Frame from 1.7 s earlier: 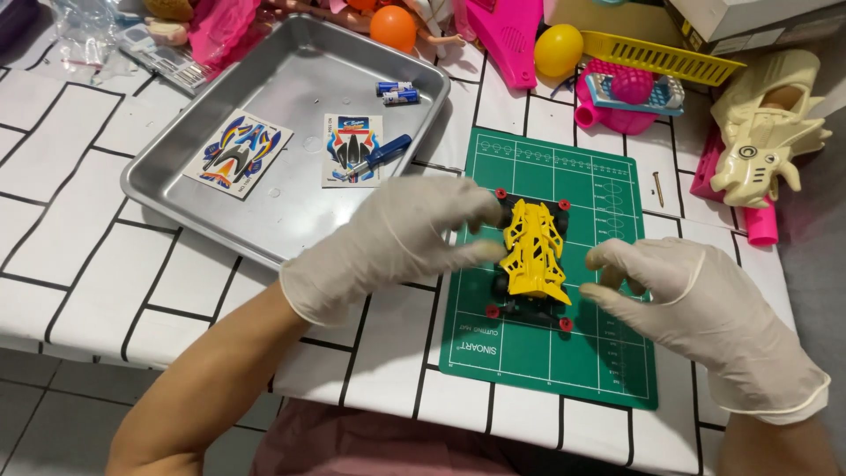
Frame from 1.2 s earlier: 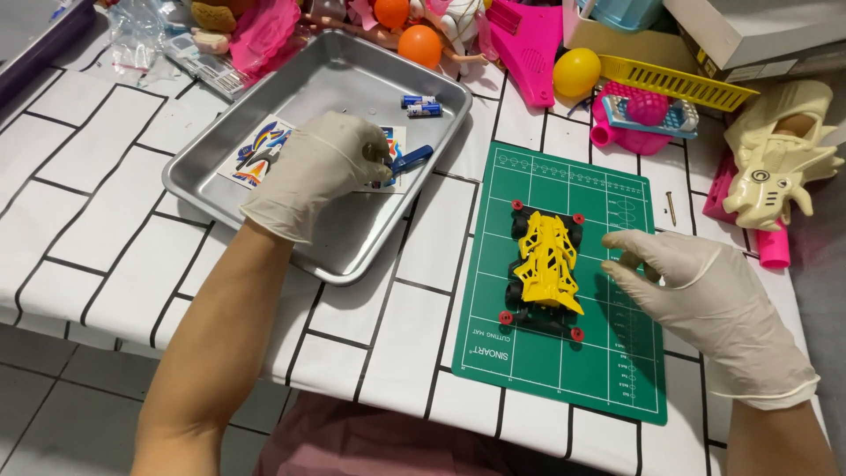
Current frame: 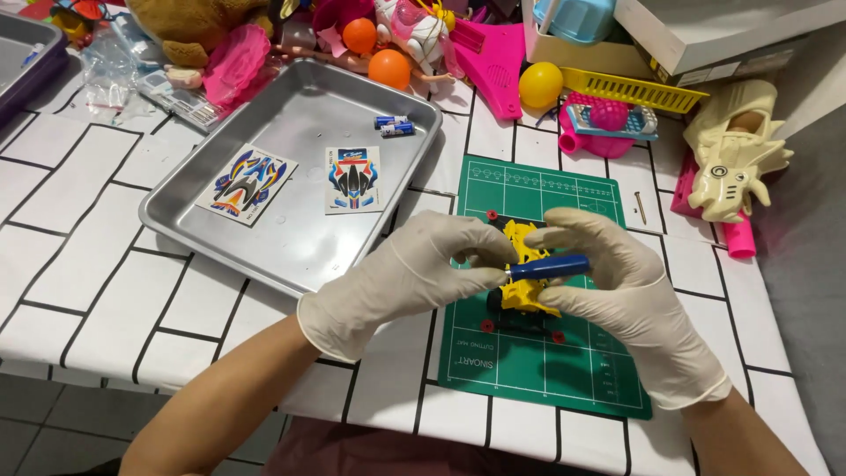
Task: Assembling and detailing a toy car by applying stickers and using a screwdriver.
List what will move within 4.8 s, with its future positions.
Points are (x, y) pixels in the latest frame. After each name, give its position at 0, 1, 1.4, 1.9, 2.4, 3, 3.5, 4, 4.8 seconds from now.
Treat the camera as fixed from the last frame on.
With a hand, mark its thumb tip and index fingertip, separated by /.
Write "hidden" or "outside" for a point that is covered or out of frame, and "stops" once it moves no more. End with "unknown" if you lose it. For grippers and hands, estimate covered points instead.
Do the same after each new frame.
blue-handled screwdriver: (542, 268) (578, 254) (598, 251) (589, 259) (588, 260) (586, 258) (580, 263) (568, 277) (513, 309)
left hand: (505, 280)/(514, 263) (520, 273)/(523, 239) (517, 272)/(516, 257) (514, 274)/(514, 246) (514, 270)/(514, 246) (517, 271)/(521, 247) (522, 283)/(532, 256) (469, 280)/(473, 295) (481, 315)/(477, 292)
right hand: (542, 297)/(547, 216) (552, 267)/(560, 242) (571, 264)/(582, 238) (564, 273)/(572, 249) (575, 270)/(580, 250) (584, 274)/(612, 216) (578, 280)/(603, 225) (566, 295)/(591, 248) (526, 322)/(536, 299)

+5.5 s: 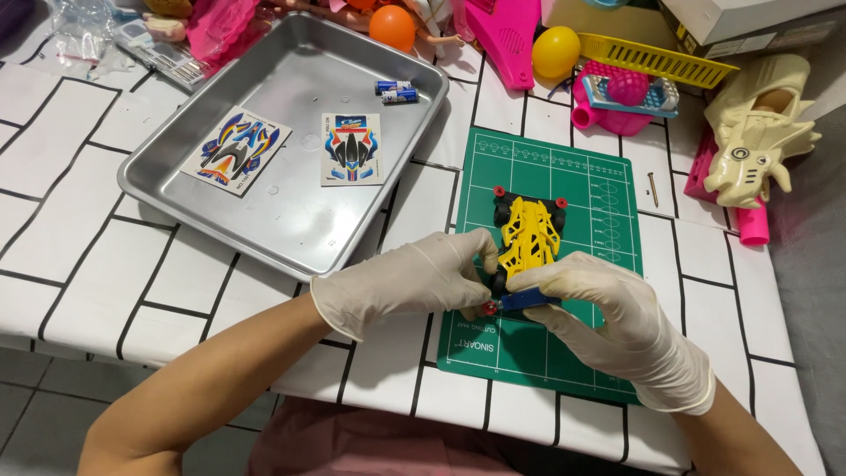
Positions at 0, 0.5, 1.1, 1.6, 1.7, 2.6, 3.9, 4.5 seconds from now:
right hand: (528, 309)/(544, 289) (532, 302)/(519, 270) (534, 294)/(523, 279) (533, 291)/(525, 279) (528, 304)/(533, 278) (531, 308)/(526, 282) (535, 296)/(524, 279) (537, 301)/(531, 279)

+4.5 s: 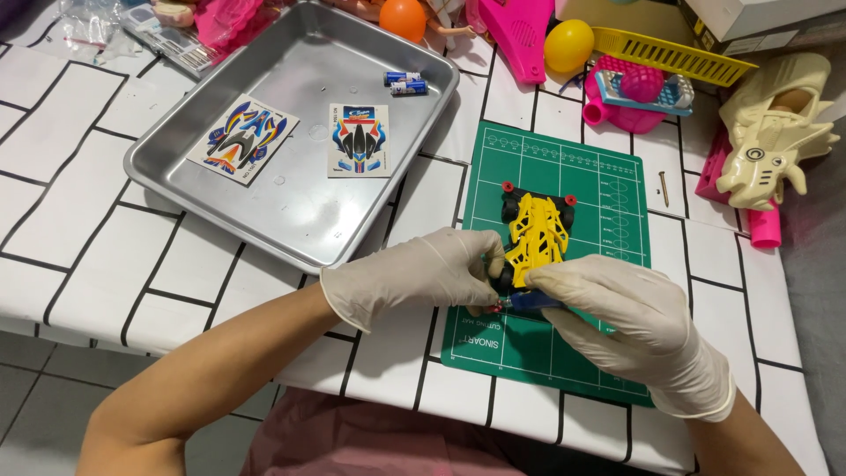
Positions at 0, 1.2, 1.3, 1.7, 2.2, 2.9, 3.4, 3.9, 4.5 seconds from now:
blue-handled screwdriver: (529, 301) (590, 262) (603, 250) (627, 232) (632, 230) (607, 261) (603, 261) (603, 261) (576, 272)
left hand: (490, 303)/(492, 280) (435, 161)/(442, 151) (374, 72)/(381, 64) (323, 94)/(331, 88) (473, 156)/(474, 163) (514, 241)/(506, 240) (516, 243)/(507, 242) (512, 240)/(508, 240) (505, 241)/(513, 245)
right hand: (546, 299)/(541, 276) (597, 273)/(610, 230) (609, 255)/(631, 212) (638, 233)/(655, 198) (644, 232)/(661, 196) (616, 270)/(635, 238) (611, 270)/(631, 239) (607, 271)/(631, 247) (576, 283)/(600, 262)

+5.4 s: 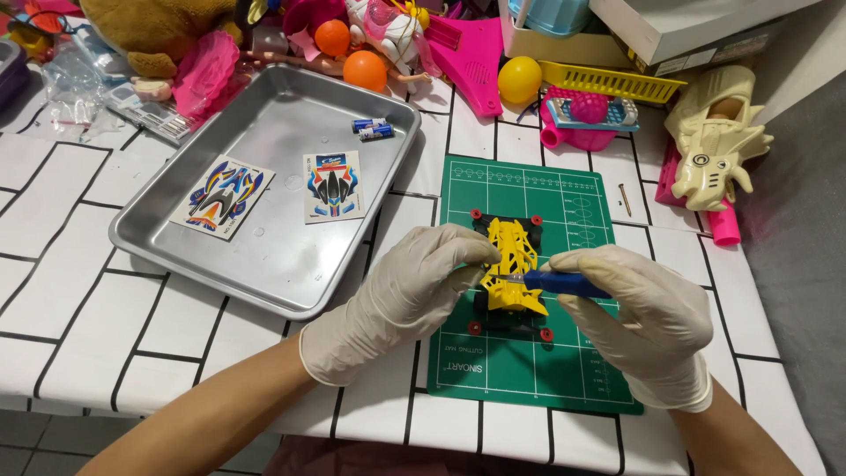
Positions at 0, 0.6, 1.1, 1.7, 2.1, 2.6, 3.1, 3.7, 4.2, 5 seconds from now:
blue-handled screwdriver: (558, 283) (608, 302) (585, 311) (583, 313) (582, 313) (580, 315) stops
left hand: (478, 260)/(491, 252) (523, 354)/(544, 286) (520, 340)/(535, 279) stops
right hand: (554, 282)/(566, 263) (610, 307)/(622, 265) (587, 317)/(592, 281) (581, 319)/(588, 283) (579, 319)/(585, 285) (579, 324)/(579, 289) (587, 321)/(580, 294) (586, 339)/(578, 302) (578, 331)/(578, 304) (584, 328)/(577, 293)

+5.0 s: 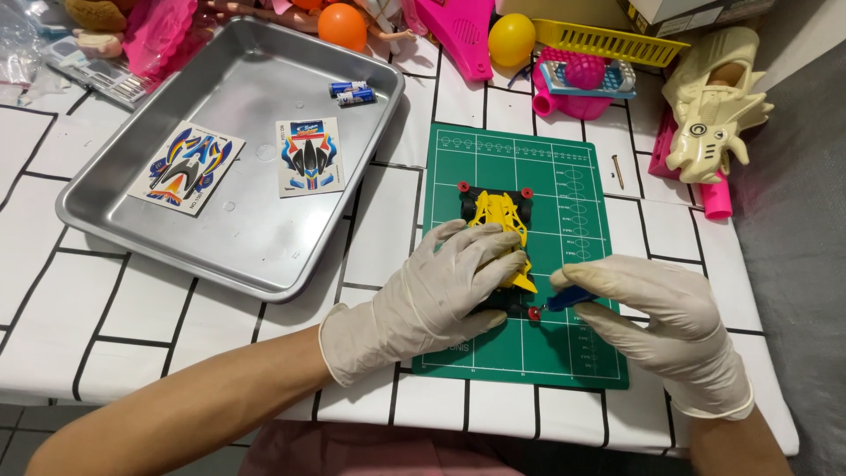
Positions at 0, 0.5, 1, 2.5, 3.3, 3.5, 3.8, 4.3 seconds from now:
blue-handled screwdriver: (568, 299) (570, 299) (573, 299) (588, 289) (602, 283) (604, 284) (607, 275) (596, 195)
sticker sheet with blue and orange decals: (186, 168) (186, 168) (186, 168) (186, 168) (203, 173) (204, 172) (198, 168) (185, 159)
left hand: (505, 315)/(523, 256) (506, 314)/(523, 257) (503, 316)/(523, 258) (243, 146)/(256, 132) (235, 162)/(247, 153) (232, 159)/(245, 151) (266, 130)/(266, 118) (474, 238)/(482, 208)
right hand: (574, 306)/(567, 270) (573, 318)/(567, 267) (564, 311)/(573, 265) (578, 297)/(595, 249) (592, 286)/(613, 240) (591, 287)/(612, 242) (599, 285)/(623, 237) (603, 200)/(623, 149)

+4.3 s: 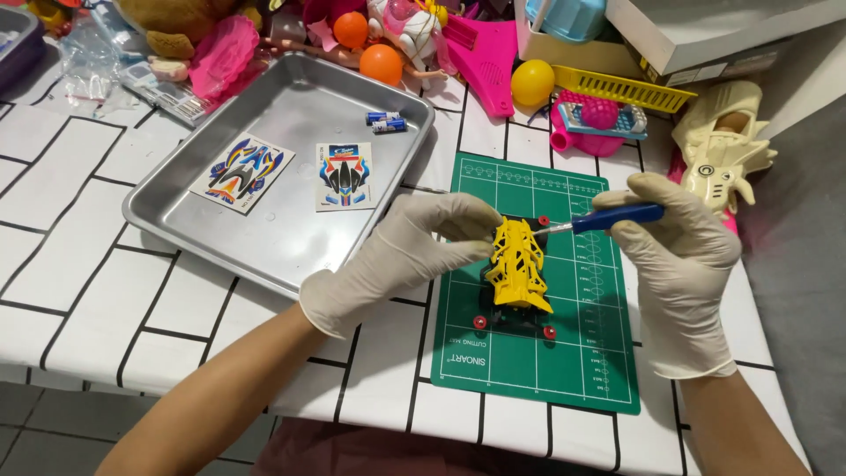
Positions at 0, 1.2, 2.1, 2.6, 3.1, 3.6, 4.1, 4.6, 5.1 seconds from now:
blue-handled screwdriver: (608, 218) (563, 253) (563, 259) (596, 219) (587, 189) (577, 189) (573, 192) (563, 196) (571, 201)
left hand: (495, 252)/(503, 226) (493, 271)/(502, 237) (503, 263)/(509, 233) (504, 270)/(508, 231) (515, 311)/(530, 259) (516, 316)/(532, 263) (515, 318)/(531, 264) (515, 317)/(530, 264) (508, 276)/(512, 210)
right hand: (615, 223)/(633, 179) (567, 262)/(577, 225) (556, 272)/(583, 230) (590, 230)/(634, 190) (582, 195)/(617, 167) (574, 190)/(603, 164) (570, 191)/(595, 164) (563, 195)/(574, 170) (576, 204)/(602, 169)

